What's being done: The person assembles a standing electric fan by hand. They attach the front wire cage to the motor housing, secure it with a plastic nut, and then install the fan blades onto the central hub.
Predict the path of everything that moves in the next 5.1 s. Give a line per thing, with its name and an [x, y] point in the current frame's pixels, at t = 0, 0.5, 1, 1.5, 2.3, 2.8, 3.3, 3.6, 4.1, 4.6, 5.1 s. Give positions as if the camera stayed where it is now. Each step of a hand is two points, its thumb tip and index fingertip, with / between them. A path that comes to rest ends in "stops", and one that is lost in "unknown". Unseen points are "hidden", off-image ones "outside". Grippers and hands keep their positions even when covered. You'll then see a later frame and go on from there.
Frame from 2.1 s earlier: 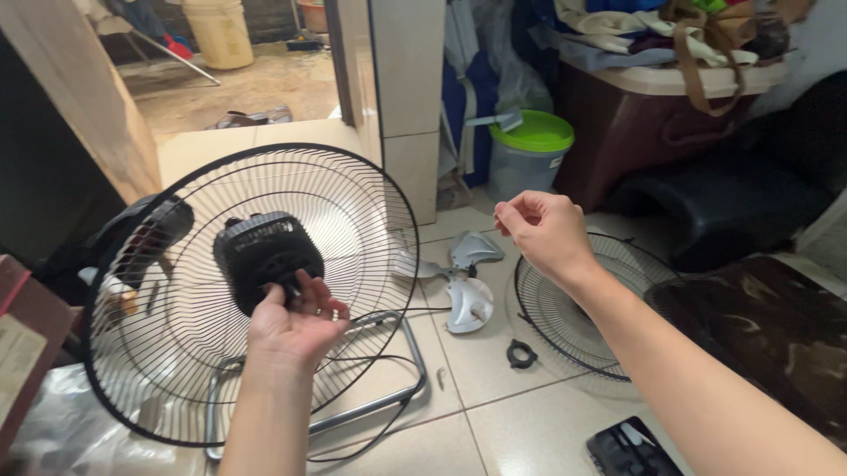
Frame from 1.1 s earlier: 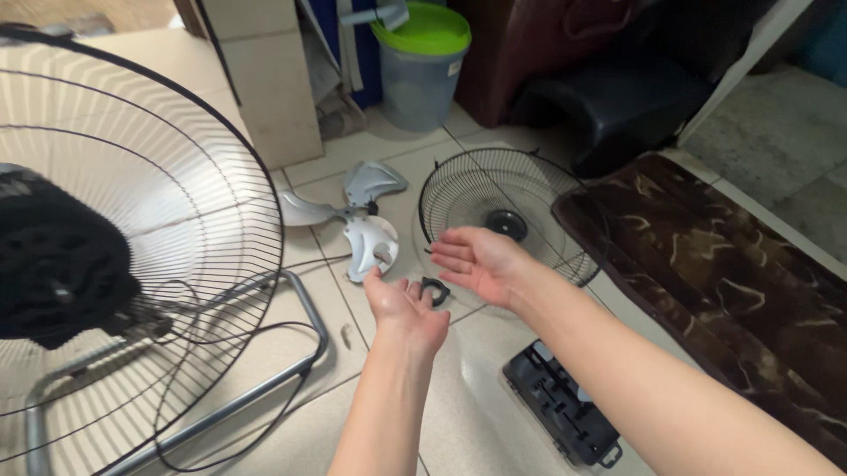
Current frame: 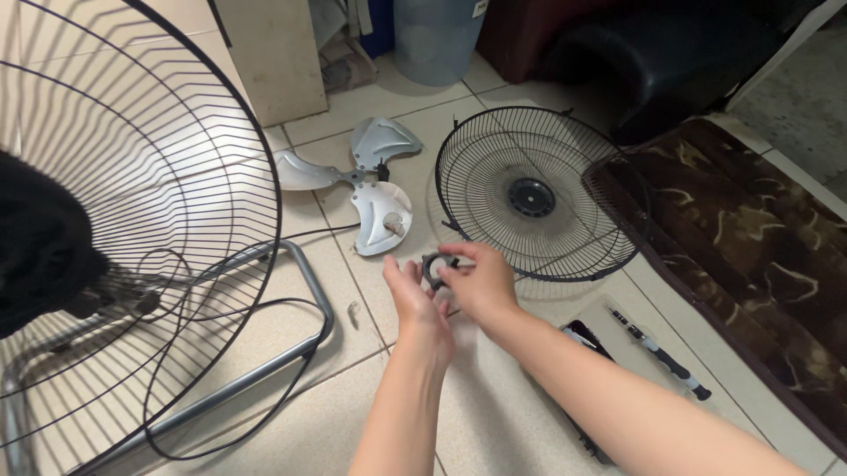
black plastic ring nut: [438, 271] [459, 196] outside outside outside outside outside outside outside outside outside
left hand: [388, 259]/[411, 260] [361, 186]/[425, 178] outside unknown
right hand: [442, 271]/[441, 250] [480, 199]/[470, 170] [381, 37]/outside outside outside outside outside outside outside/[0, 227] outside/[18, 246] outside

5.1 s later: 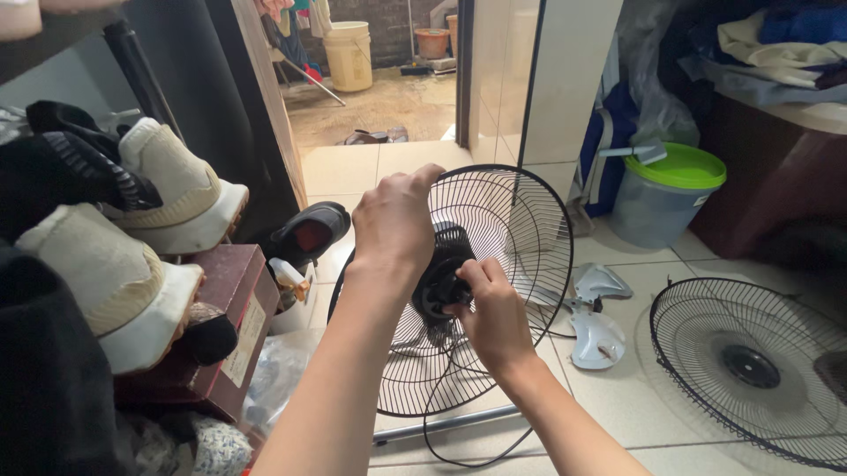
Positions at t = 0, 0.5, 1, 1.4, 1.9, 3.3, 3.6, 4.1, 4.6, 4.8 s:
left hand: [407, 195]/[437, 170] [411, 198]/[438, 171] [412, 201]/[439, 173] [412, 200]/[431, 180] [410, 192]/[429, 171] [410, 196]/[422, 182] [402, 195]/[415, 184] stops
right hand: [446, 307]/[462, 274] [463, 263]/[459, 322] [455, 269]/[481, 277] [447, 278]/[473, 294] [445, 280]/[469, 306] [458, 262]/[458, 328] [423, 306]/[486, 279] [436, 280]/[474, 318] [425, 298]/[482, 281] [435, 288]/[478, 307]

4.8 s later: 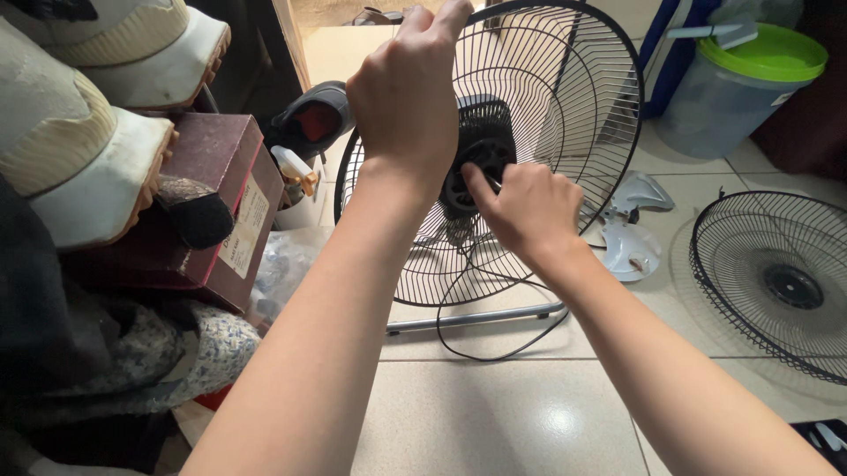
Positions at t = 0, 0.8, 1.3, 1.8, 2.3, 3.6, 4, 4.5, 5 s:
right hand: [466, 173]/[513, 202] [463, 174]/[511, 197] [508, 143]/[485, 201] [506, 144]/[494, 203] [457, 172]/[517, 189] [467, 160]/[512, 192] [501, 144]/[492, 199] [507, 143]/[495, 192] [470, 162]/[518, 189]

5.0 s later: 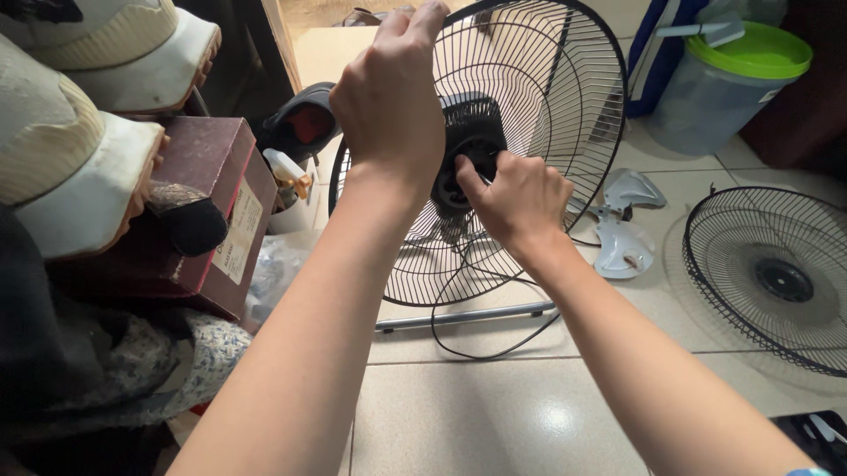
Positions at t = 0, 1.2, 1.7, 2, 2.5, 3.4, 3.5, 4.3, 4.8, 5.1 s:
silver three-blade fan propeller: [605, 212] [605, 212] [605, 212] [605, 212] [605, 212] [605, 212] [605, 212] [605, 212] [604, 209] [620, 197]
left hand: [414, 45]/[434, 7] [410, 44]/[431, 8] [415, 44]/[433, 11] [426, 54]/outside [533, 76]/outside [798, 39]/[745, 62] [763, 72]/[700, 101] [610, 221]/[586, 236] [601, 234]/[593, 247] [611, 226]/[593, 238]
right hand: [457, 166]/[505, 192] [493, 151]/[467, 202] [444, 170]/[499, 185] [447, 169]/[499, 185] [535, 91]/[562, 97] outside/[769, 87] [814, 95]/[742, 114] [649, 231]/[649, 232] [632, 251]/[641, 234] [652, 242]/[652, 229]

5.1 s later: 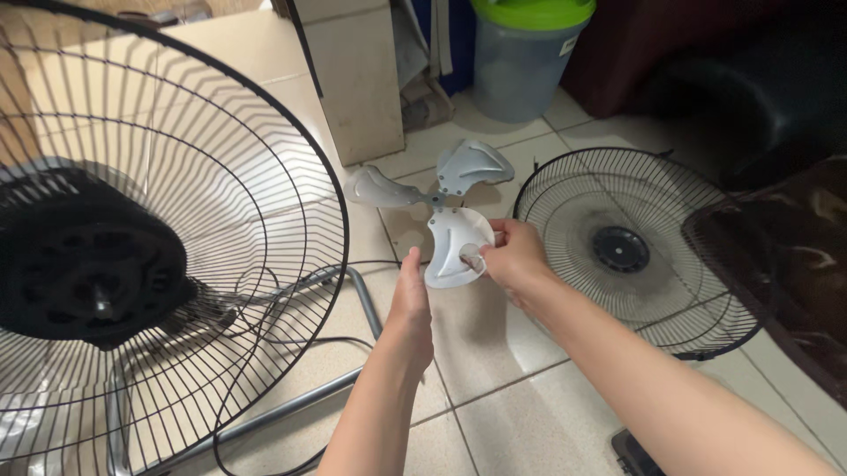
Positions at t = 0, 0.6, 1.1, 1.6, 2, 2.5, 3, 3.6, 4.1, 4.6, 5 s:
silver three-blade fan propeller: [437, 201] [570, 174] [635, 214] [540, 222] [242, 278] [100, 329] [92, 340] [136, 301] [138, 301] [149, 295] [156, 292]
left hand: [417, 250]/[420, 257] [469, 214]/[405, 223] [558, 277]/[474, 226] [528, 253]/[507, 227] [235, 303]/[220, 272] [114, 346]/[110, 317] [99, 344]/[84, 321] [106, 333]/[97, 324] [103, 332]/[107, 335] [122, 322]/[110, 331] [134, 314]/[124, 335]
right hand: [481, 248]/[482, 229] [684, 208]/[678, 177] outside/[798, 118] outside outside/[325, 16] [181, 186]/[151, 167] [203, 187]/[186, 181] [208, 195]/[197, 189] [266, 190]/[252, 183] [233, 207]/[223, 199] [93, 220]/[88, 211]

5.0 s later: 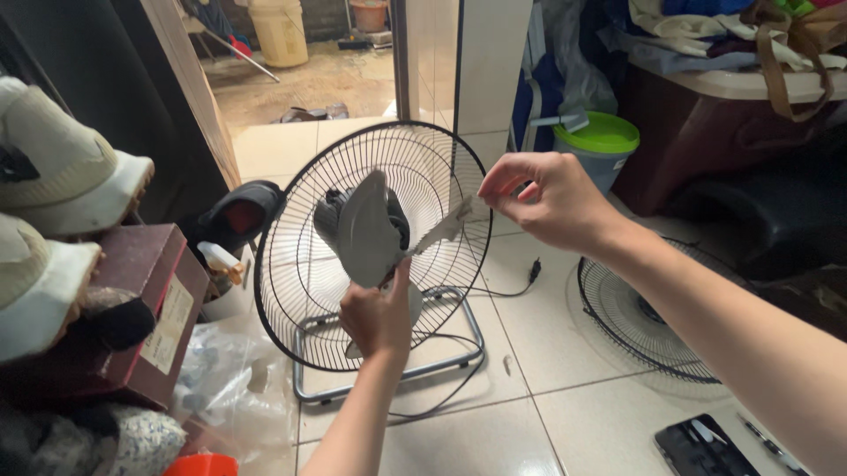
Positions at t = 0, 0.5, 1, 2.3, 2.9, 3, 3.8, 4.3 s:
silver three-blade fan propeller: [404, 257] [403, 251] [409, 252] [398, 257] [403, 258] [406, 254] [527, 265] [521, 287]
left hand: [408, 260]/[384, 276] [402, 259]/[393, 263] [408, 261]/[387, 277] [379, 229]/[389, 211] [399, 206]/[385, 158] [411, 198]/[404, 181] [485, 268]/[493, 254] [501, 257]/[488, 250]
right hand: [488, 199]/[482, 196] [474, 196]/[468, 191] [467, 216]/[459, 208] [459, 204]/[475, 184] [463, 238]/[477, 231] [465, 247]/[474, 238] [533, 246]/[521, 254] [548, 316]/[512, 272]

